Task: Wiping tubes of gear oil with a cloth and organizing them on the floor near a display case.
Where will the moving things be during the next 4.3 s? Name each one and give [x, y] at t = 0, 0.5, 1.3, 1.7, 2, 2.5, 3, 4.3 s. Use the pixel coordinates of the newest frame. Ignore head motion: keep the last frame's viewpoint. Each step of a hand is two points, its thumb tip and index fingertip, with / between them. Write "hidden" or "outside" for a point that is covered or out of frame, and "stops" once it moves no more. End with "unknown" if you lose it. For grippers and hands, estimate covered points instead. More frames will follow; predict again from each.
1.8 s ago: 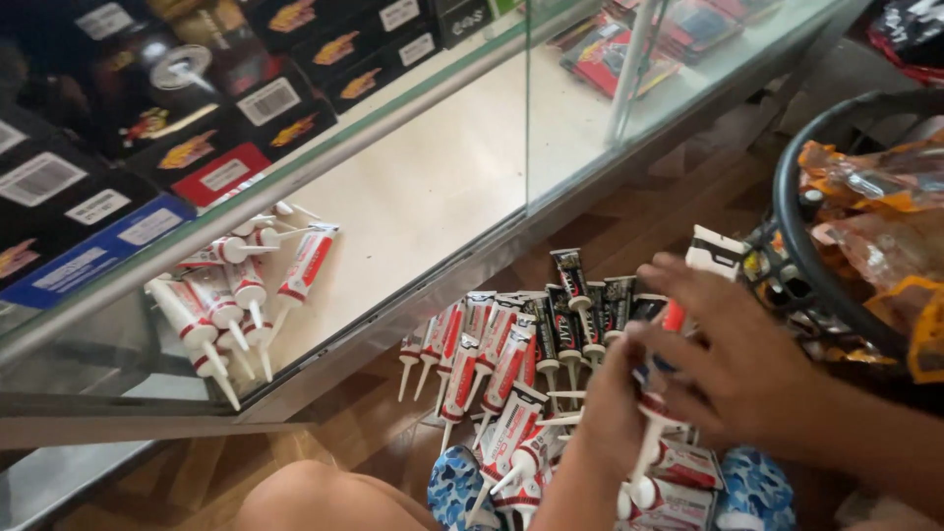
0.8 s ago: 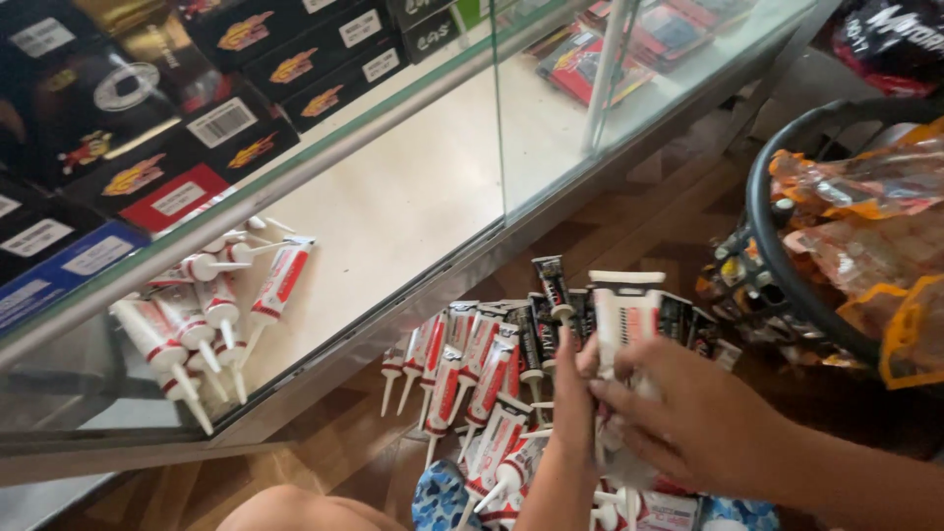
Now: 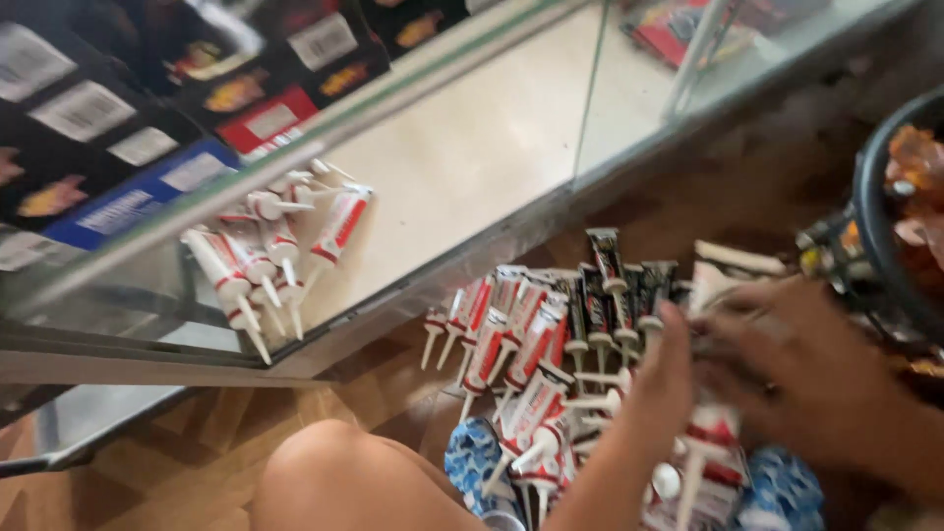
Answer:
grey wiping cloth: [723, 361] [721, 372] [779, 423] [792, 415] [772, 418] [737, 413] [745, 301] [701, 391]
white and red gear oil tube: [717, 354] [561, 302] [506, 347] [508, 368] stops
white and red gear oil tube: [339, 226] [339, 226] [339, 226] [339, 226] [344, 230] [388, 253] [681, 218] [764, 289]
left hand: [664, 319]/[701, 333] [570, 292]/[547, 307] [522, 332]/[498, 320] [363, 270]/[361, 262] [348, 277]/[324, 257] [387, 297]/[380, 296] [596, 289]/[578, 261] [650, 310]/[715, 299]
right hand: [709, 381]/[702, 319] [731, 388]/[712, 363] [804, 427]/[792, 412] [813, 411]/[798, 398] [797, 417]/[769, 401] [755, 415]/[723, 388] [773, 332]/[750, 256] [697, 413]/[689, 371]

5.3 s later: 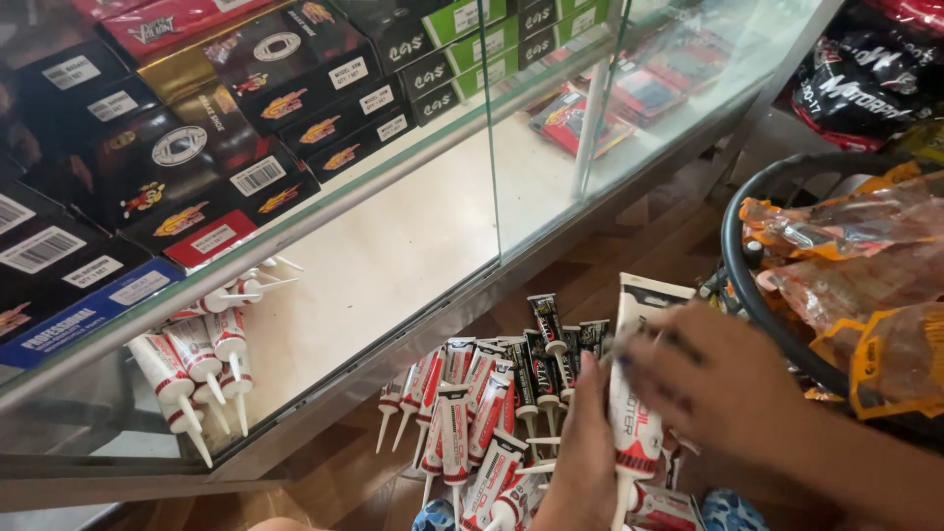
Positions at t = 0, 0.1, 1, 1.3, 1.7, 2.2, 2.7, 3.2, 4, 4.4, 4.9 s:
grey wiping cloth: [637, 351] [656, 322] [687, 348] [620, 408] [587, 461] [685, 290] [671, 319] [668, 330] [659, 344] [665, 344] [688, 354]
white and red gear oil tube: [642, 383] [646, 388] [613, 382] [640, 375] [618, 360] [605, 384] [538, 406] [540, 415] [583, 450] [584, 481] [584, 481]
left hand: [586, 360]/[649, 368] [590, 361]/[654, 362] [590, 362]/[625, 350] [627, 389]/[641, 372] [596, 365]/[636, 372] [616, 399]/[582, 321] [539, 449]/[530, 407] [552, 444]/[545, 424] [578, 471]/[577, 448] [525, 416]/[524, 403] [251, 318]/[225, 308]
right hand: [639, 373]/[620, 338] [650, 348]/[637, 311] [692, 358]/[687, 311] [633, 436]/[604, 384] [616, 482]/[575, 428] [693, 280]/[677, 260] [674, 317]/[659, 303] [670, 329]/[656, 316] [661, 346]/[650, 333] [665, 353]/[651, 331] [684, 363]/[675, 343]

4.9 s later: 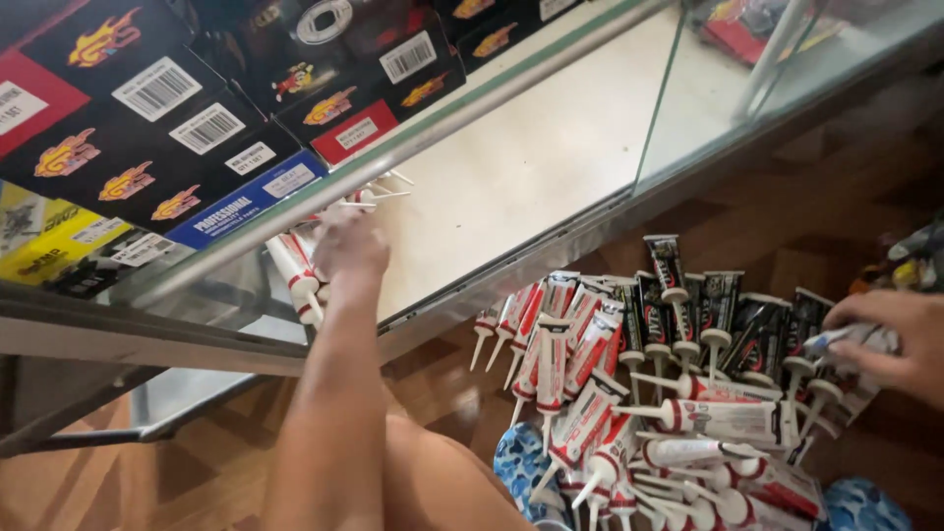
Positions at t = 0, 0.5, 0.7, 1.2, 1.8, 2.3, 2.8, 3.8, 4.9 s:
grey wiping cloth: [853, 344] [819, 368] [812, 360] [848, 317] [943, 355] [759, 332] [814, 315] [717, 318] [796, 322]
white and red gear oil tube: [342, 236] [347, 245] [367, 273] [498, 240] [733, 338] [797, 377] [751, 362] [745, 405] [659, 373]
left hand: [372, 237]/[350, 225] [366, 252]/[344, 240] [377, 275]/[373, 271] [449, 345]/[472, 267] [701, 337]/[760, 314] [759, 362]/[795, 378] [757, 373]/[749, 326] [694, 324]/[718, 315] [715, 402]/[685, 346]
right hand: [844, 352]/[836, 328] [811, 374]/[808, 358] [806, 369]/[802, 352] [847, 328]/[828, 302] [925, 372]/[918, 316] [769, 352]/[743, 308] [815, 329]/[802, 268] [734, 351]/[720, 289] [806, 335]/[786, 310]

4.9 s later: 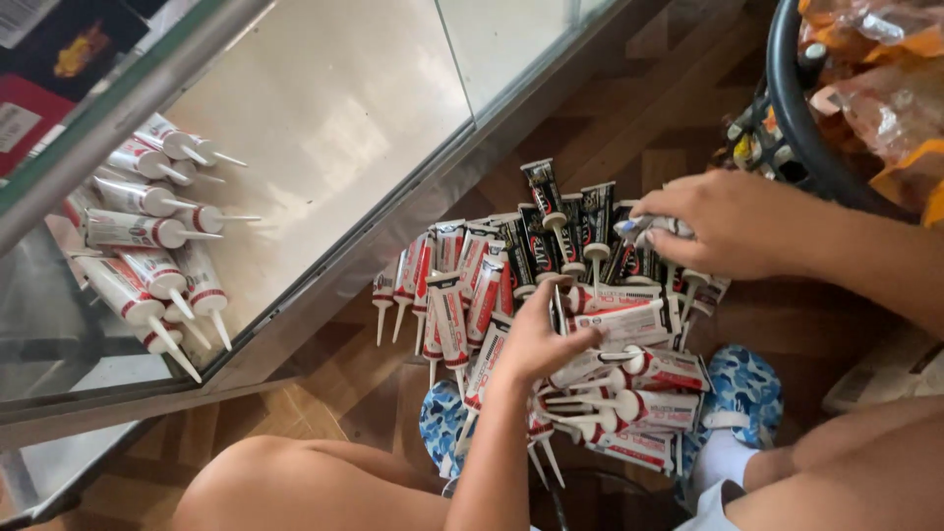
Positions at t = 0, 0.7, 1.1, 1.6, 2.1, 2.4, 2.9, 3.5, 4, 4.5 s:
grey wiping cloth: [653, 230] [699, 241] [697, 243] [679, 249] [599, 203] [704, 159] [677, 142] [677, 160] [609, 225] [558, 218]
white and red gear oil tube: [552, 310] [473, 296] stops
pair of white and red gear oil tubes: [137, 280] [137, 280] [131, 285] [134, 300] [449, 261] [631, 188] [670, 253] [619, 188] [578, 202] [583, 245]
left hand: [598, 329]/[568, 278] [167, 248]/[119, 246] [194, 282]/[93, 286] [150, 337]/[149, 346] [368, 379]/[407, 274] [618, 314]/[624, 199] [671, 342]/[687, 255] [680, 316]/[621, 229] [556, 248]/[620, 238] [571, 264]/[594, 287]
right hand: [662, 242]/[644, 220] [701, 246]/[679, 231] [699, 253]/[677, 231] [685, 256]/[666, 239] [608, 218]/[593, 144] [677, 192]/[669, 111] [664, 198]/[635, 150] [637, 206]/[683, 93] [595, 288]/[576, 194] [575, 248]/[531, 179]

